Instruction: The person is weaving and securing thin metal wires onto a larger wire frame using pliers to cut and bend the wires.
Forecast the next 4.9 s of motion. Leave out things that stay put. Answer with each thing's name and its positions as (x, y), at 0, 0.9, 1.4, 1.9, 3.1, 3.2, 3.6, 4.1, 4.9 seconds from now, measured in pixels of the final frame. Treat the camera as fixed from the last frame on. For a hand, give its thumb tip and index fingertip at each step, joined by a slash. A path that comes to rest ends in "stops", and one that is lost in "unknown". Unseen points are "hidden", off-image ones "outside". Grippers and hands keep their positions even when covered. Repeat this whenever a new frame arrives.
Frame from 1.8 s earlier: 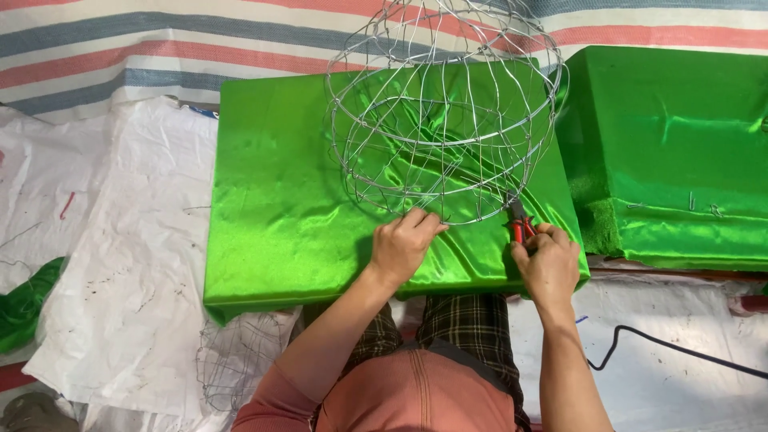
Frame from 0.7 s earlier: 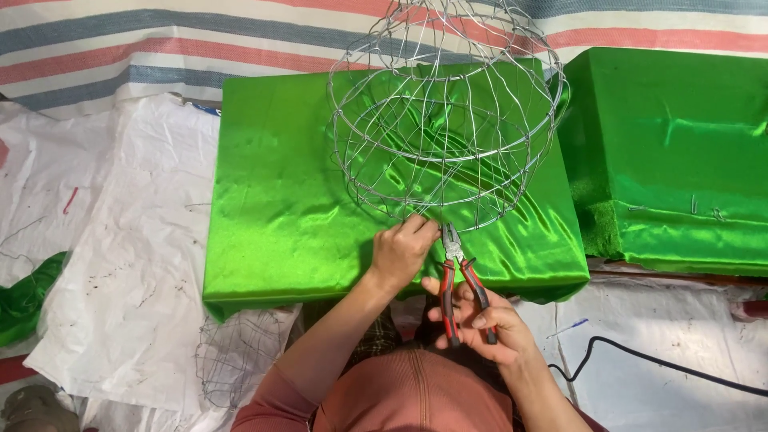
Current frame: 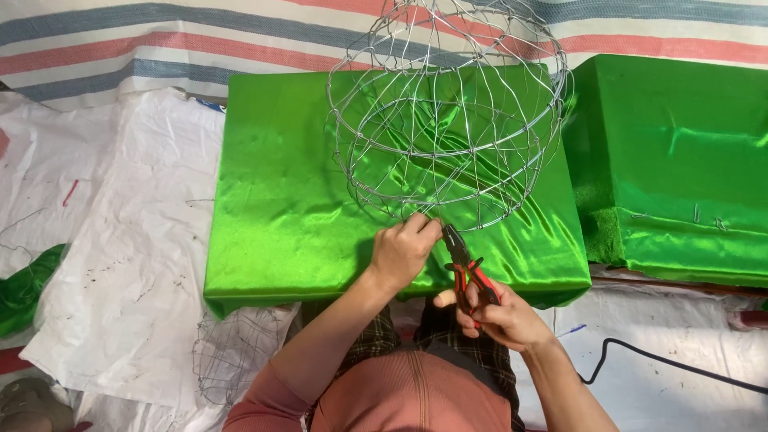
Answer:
red and black pliers: (466, 269) (485, 273) (481, 260) (500, 249) (449, 279) (448, 280) (446, 279) (444, 272) (461, 255)
round silver wire frame: (448, 113) (468, 128) (476, 126) (465, 107) (453, 110) (454, 112) (456, 112) (454, 112) (462, 123)
left hand: (433, 223)/(433, 223) (439, 233)/(444, 235) (443, 232)/(435, 245) (452, 216)/(441, 231) (431, 212)/(431, 215) (431, 213)/(435, 210) (432, 214)/(436, 210) (429, 214)/(430, 215) (425, 218)/(416, 231)
right hand: (480, 322)/(478, 304) (513, 302)/(503, 296) (516, 277)/(515, 275) (540, 258)/(537, 267) (473, 329)/(462, 302) (475, 327)/(461, 301) (472, 330)/(459, 303) (462, 318)/(458, 303) (474, 278)/(469, 269)

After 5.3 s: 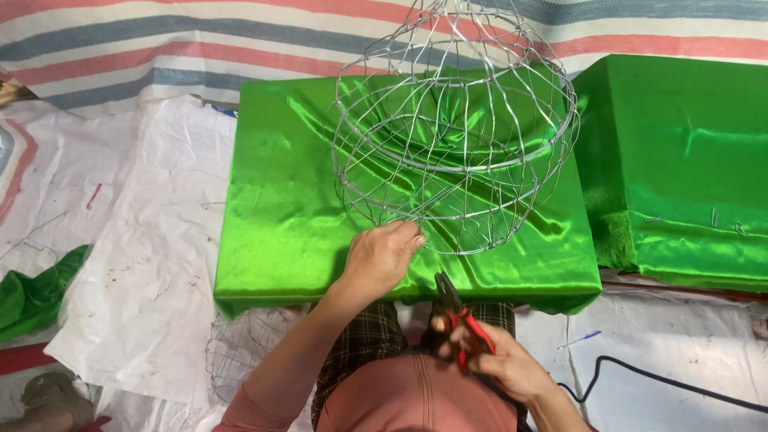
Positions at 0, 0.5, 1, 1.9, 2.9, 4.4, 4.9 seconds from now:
red and black pliers: (460, 317) (448, 315) (441, 313) (443, 314) (444, 321) (451, 306) (447, 311)
round silver wire frame: (454, 132) (451, 159) (448, 162) (448, 162) (446, 153) (457, 158) (453, 161)
left hand: (418, 238)/(408, 246) (413, 270)/(414, 256) (410, 274)/(414, 257) (415, 277)/(421, 259) (417, 265)/(415, 263) (420, 275)/(410, 279) (412, 281)/(402, 285)
right hand: (476, 371)/(452, 342) (472, 348)/(446, 318) (471, 335)/(449, 318) (459, 349)/(456, 332) (463, 366)/(439, 329) (473, 341)/(437, 305) (477, 360)/(434, 326)

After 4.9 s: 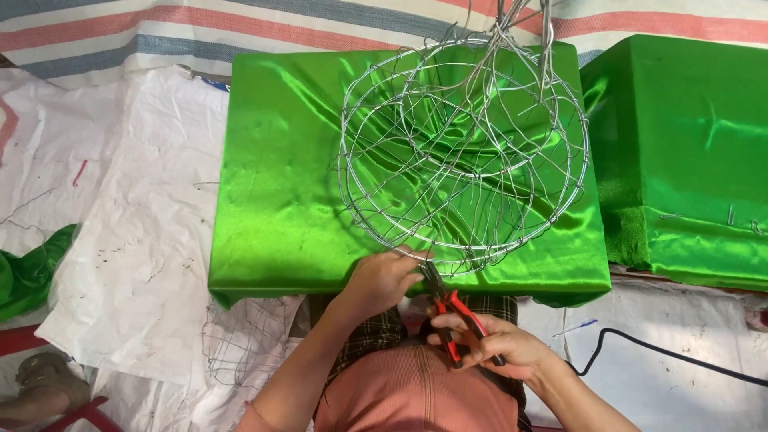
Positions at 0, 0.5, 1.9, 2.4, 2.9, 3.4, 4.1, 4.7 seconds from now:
red and black pliers: (450, 308) (453, 308) (451, 306) (461, 320) (456, 319) (451, 320) (565, 294) (557, 226)
left hand: (415, 276)/(405, 280) (402, 276)/(416, 271) (405, 270)/(404, 283) (401, 276)/(413, 256) (409, 284)/(407, 256) (409, 255)/(418, 241) (422, 292)/(413, 256) (428, 292)/(423, 255)
right hand: (480, 360)/(435, 323) (492, 350)/(448, 331) (475, 353)/(435, 331) (481, 372)/(461, 322) (463, 378)/(437, 323) (473, 373)/(433, 323) (538, 333)/(539, 307) (523, 274)/(544, 254)

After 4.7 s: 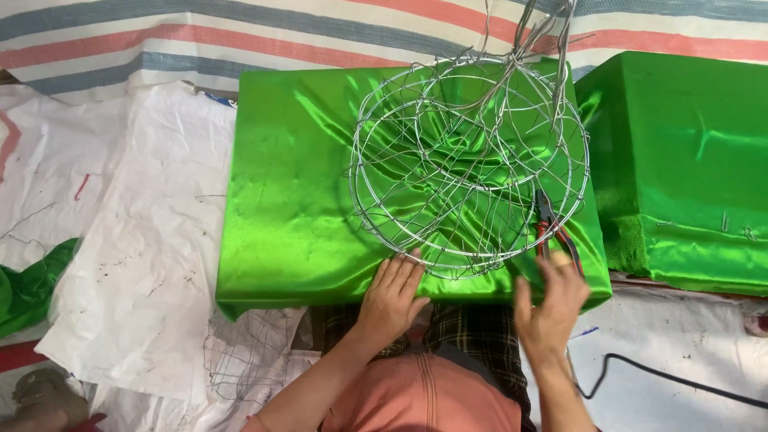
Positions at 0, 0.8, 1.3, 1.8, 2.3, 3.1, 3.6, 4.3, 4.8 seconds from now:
round silver wire frame: (469, 160) (460, 163) (460, 162) (468, 161) (474, 161) (476, 153) (468, 156) (473, 148) (465, 121)
left hand: (428, 298)/(422, 261) (426, 300)/(421, 262) (419, 296)/(421, 265) (378, 252)/(379, 239) (403, 264)/(397, 236) (444, 267)/(417, 250) (451, 268)/(423, 257) (434, 261)/(409, 240) (414, 222)/(401, 212)
right hand: (520, 277)/(540, 258) (444, 156)/(526, 87) (452, 160)/(527, 92) (465, 309)/(458, 292) (456, 270)/(435, 265) (456, 267)/(465, 267) (461, 268)/(462, 274) (465, 293)/(473, 277) (427, 284)/(436, 254)

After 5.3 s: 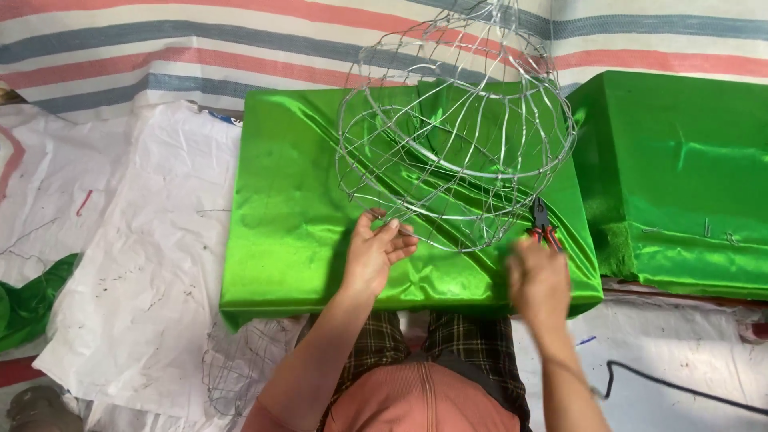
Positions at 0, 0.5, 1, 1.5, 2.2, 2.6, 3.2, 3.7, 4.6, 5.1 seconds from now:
round silver wire frame: (456, 132) (443, 151) (452, 146) (461, 112) (430, 108) (423, 116) (479, 134) (489, 142) (417, 128) (425, 120)
left hand: (392, 220)/(381, 212) (376, 236)/(361, 225) (476, 127)/(421, 42) (451, 5)/outside outside/(386, 12) outside (456, 2)/outside (450, 10)/outside (401, 19)/outside (361, 6)/outside
right hand: (511, 259)/(514, 252) (532, 156)/(539, 136) (551, 147)/(582, 142) (558, 149)/(580, 145) (423, 275)/(430, 245) (434, 264)/(432, 245) (482, 202)/(428, 193) (476, 201)/(421, 189) (481, 248)/(460, 234) (450, 194)/(452, 176)

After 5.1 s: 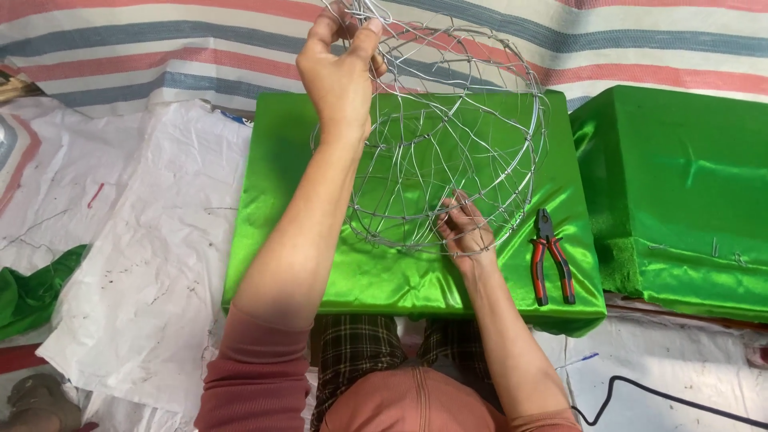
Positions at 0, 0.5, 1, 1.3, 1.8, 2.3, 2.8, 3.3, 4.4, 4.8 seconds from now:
round silver wire frame: (432, 134) (426, 136) (416, 133) (410, 137) (414, 149) (419, 150) (421, 141) (420, 147) (426, 161) (434, 168)
left hand: (372, 25)/(359, 6) (345, 15)/(331, 5) (313, 10)/(295, 3) (305, 12)/(294, 11) (342, 20)/(329, 19) (368, 27)/(343, 9) (356, 39)/(341, 15) (357, 53)/(339, 30) (366, 76)/(337, 44) (390, 88)/(362, 61)
right hand: (455, 208)/(458, 191) (454, 220)/(465, 206) (442, 229)/(458, 227) (438, 237)/(449, 240) (429, 232)/(426, 233) (421, 247)/(426, 250) (432, 230)/(426, 213) (450, 191)/(448, 193) (451, 203)/(445, 195) (446, 222)/(437, 216)

